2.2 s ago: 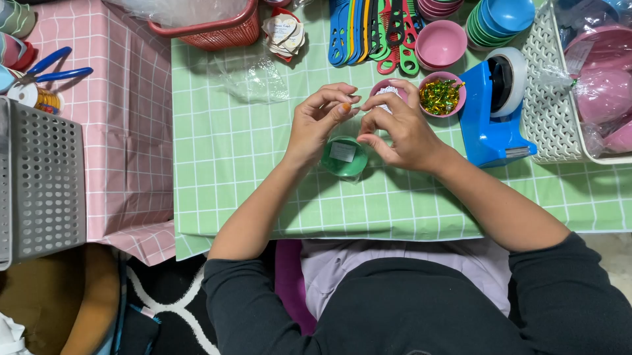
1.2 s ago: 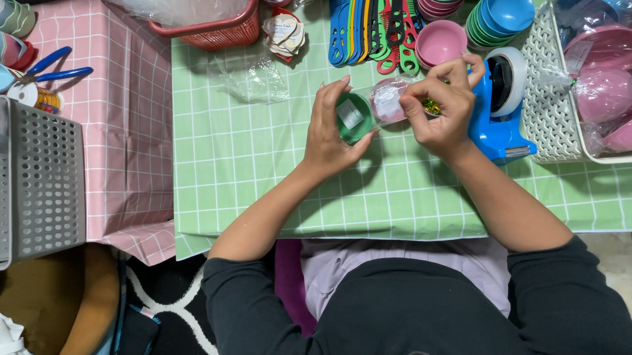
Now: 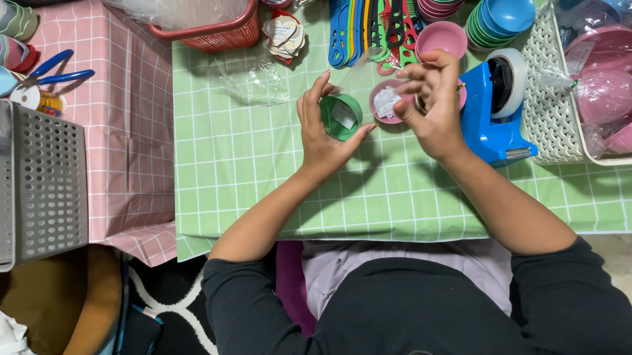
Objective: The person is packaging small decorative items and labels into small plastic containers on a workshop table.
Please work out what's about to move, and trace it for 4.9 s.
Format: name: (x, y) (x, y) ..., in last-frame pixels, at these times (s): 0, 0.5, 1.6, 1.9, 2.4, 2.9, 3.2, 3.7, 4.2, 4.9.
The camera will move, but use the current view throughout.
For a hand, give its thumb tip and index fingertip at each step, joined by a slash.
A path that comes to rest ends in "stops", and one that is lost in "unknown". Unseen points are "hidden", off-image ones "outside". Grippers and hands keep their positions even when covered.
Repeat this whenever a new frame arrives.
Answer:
small green bowl with label in clear bag: (342, 115) (370, 122) (388, 119) (387, 126) (385, 126) (386, 133) (392, 130) (383, 128) (382, 138) (383, 140)
left hand: (374, 124)/(326, 76) (367, 130)/(333, 77) (364, 83)/(345, 46) (387, 101)/(384, 89) (384, 104)/(377, 94) (385, 103)/(388, 98) (391, 111)/(389, 98) (385, 108)/(378, 93) (378, 104)/(365, 78) (382, 109)/(381, 101)
right hand: (395, 100)/(422, 59) (388, 108)/(397, 61) (392, 102)/(384, 75) (395, 94)/(384, 84) (395, 95)/(389, 94) (390, 97)/(386, 93) (400, 91)/(396, 89) (397, 97)/(380, 95) (394, 100)/(377, 107) (401, 100)/(385, 107)

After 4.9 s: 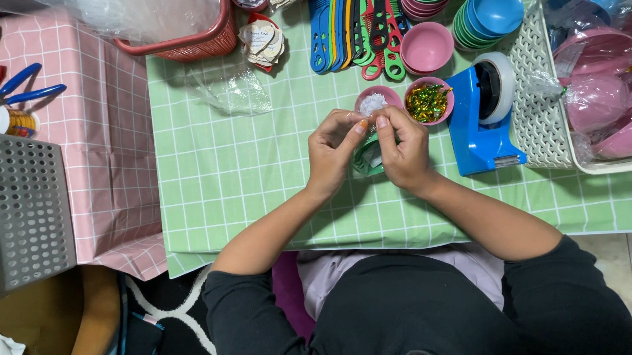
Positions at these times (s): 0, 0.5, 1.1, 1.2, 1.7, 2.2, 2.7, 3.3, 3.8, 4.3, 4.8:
small green bowl with label in clear bag: (368, 156) (372, 160) (374, 156) (374, 157) (371, 159) (365, 150) (376, 158) (356, 152) (343, 149) stops
left hand: (366, 125)/(365, 115) (363, 124)/(367, 119) (360, 119)/(362, 111) (363, 121)/(367, 116) (361, 122)/(363, 112) (362, 127)/(356, 111) (371, 136)/(382, 125) (351, 129)/(363, 121) (340, 125)/(350, 119) (344, 126)/(356, 121) (344, 127)/(357, 122)
right hand: (384, 115)/(369, 122) (367, 127)/(373, 132) (378, 118)/(373, 129) (379, 118)/(377, 129) (374, 124)/(380, 132) (361, 135)/(367, 143) (366, 122)/(350, 112) (398, 94)/(396, 89) (440, 95)/(418, 94) (435, 94)/(429, 97) (442, 86)/(443, 87)

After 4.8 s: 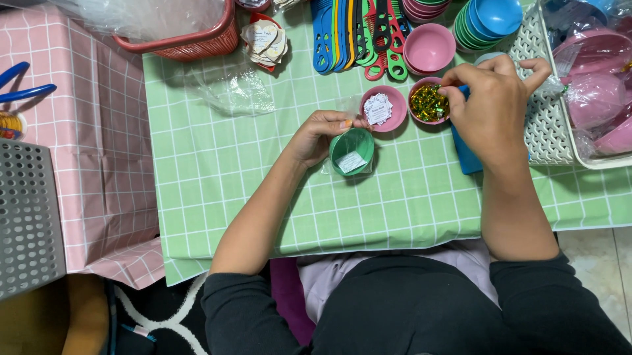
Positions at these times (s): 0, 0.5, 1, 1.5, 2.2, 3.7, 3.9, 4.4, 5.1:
small green bowl with label in clear bag: (352, 152) (358, 154) (369, 160) (365, 164) (364, 158) (369, 162) (362, 171) (357, 152) (365, 141)
metallic twist tie: (440, 87) (439, 83) (380, 126) (381, 126) (388, 111) (372, 136) (371, 149) (372, 136) (377, 129)
left hand: (349, 127)/(361, 122) (356, 130)/(369, 124) (360, 132)/(371, 130) (368, 136)/(375, 135) (365, 129)/(370, 125) (368, 137)/(367, 115) (370, 150)/(371, 114) (374, 138)/(366, 102) (378, 136)/(382, 133)
right hand: (445, 86)/(447, 87) (440, 85)/(443, 81) (382, 123)/(386, 113) (383, 116)/(382, 109) (397, 112)/(391, 110) (369, 136)/(377, 135) (367, 156)/(376, 129) (369, 145)/(375, 137) (378, 132)/(384, 123)

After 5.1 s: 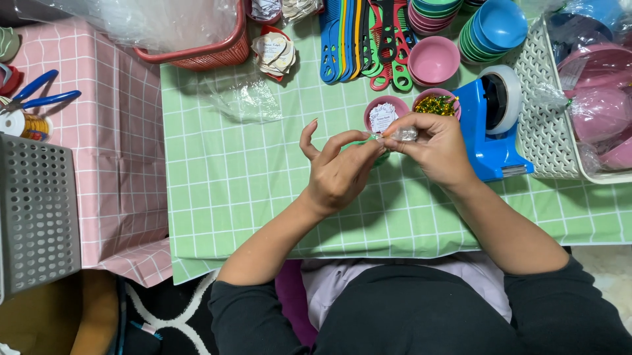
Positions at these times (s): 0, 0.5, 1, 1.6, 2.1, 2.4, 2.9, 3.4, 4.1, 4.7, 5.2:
small green bowl with label in clear bag: (367, 151) (360, 150) (375, 141) (378, 151) (381, 156) (379, 157) (375, 158) (376, 155) (377, 153) (373, 155) (372, 169)
metallic twist tie: (378, 139) (387, 149) (391, 136) (381, 136) (381, 141) (383, 141) hidden hidden hidden hidden hidden
left hand: (378, 146)/(382, 143) (383, 164)/(396, 164) (385, 173)/(385, 163) (376, 141)/(374, 141) (371, 136)/(372, 143) (375, 139)/(374, 134) (385, 153)/(380, 144) (386, 145)/(377, 142) (373, 133)/(370, 133) (369, 134)/(356, 130) (353, 129)/(339, 125)
right hand: (380, 142)/(386, 134) (387, 136)/(389, 129) (391, 134)/(393, 128) (383, 131)/(386, 116) (385, 127)/(388, 118) (386, 127)/(394, 121) (377, 136)/(384, 132) (389, 124)/(391, 124) (387, 125)/(394, 112) (377, 139)/(388, 108) (378, 148)/(378, 112)

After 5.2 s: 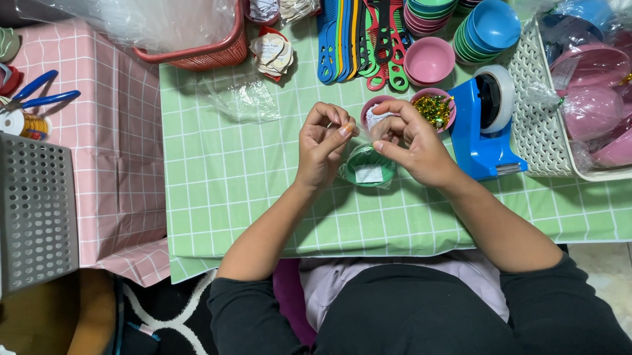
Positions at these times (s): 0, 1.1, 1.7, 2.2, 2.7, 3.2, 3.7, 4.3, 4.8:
small green bowl with label in clear bag: (368, 166) (373, 169) (372, 165) (375, 161) (366, 157) (364, 153) (366, 157) (366, 157) (540, 131)
left hand: (350, 126)/(335, 122) (382, 145)/(376, 144) (381, 145)/(376, 147) (364, 127)/(358, 128) (366, 124)/(367, 117) (351, 119)/(350, 100) (379, 139)/(374, 131) (376, 139)/(371, 135) (383, 154)/(369, 107)
right hand: (374, 146)/(374, 110) (388, 120)/(386, 126) (373, 131)/(376, 123) (363, 136)/(371, 111) (362, 142)/(363, 107) (374, 130)/(375, 108) (382, 116)/(383, 114) (374, 131)/(377, 121) (609, 95)/(613, 101)

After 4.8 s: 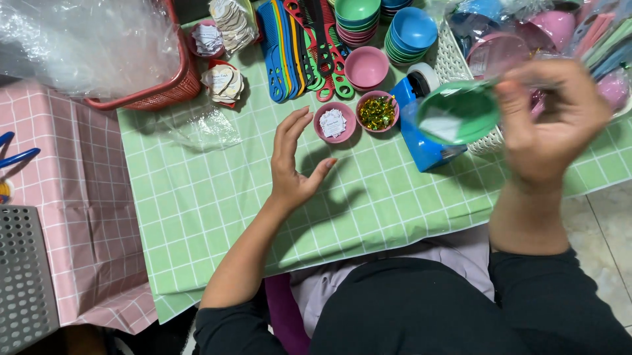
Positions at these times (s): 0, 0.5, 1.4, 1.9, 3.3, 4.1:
small green bowl with label in clear bag: (457, 113) (544, 46) (504, 55) stops
empty clear plastic bag: (202, 126) (202, 126) (202, 126) (203, 127) (302, 141) (185, 49)
left hand: (334, 157)/(312, 116) (319, 149)/(312, 122) (287, 143)/(281, 130) (193, 154)/(194, 128) (281, 149)/(283, 124) (172, 57)/(177, 37)
right hand: (504, 74)/(510, 78) (585, 18)/(577, 25) unknown

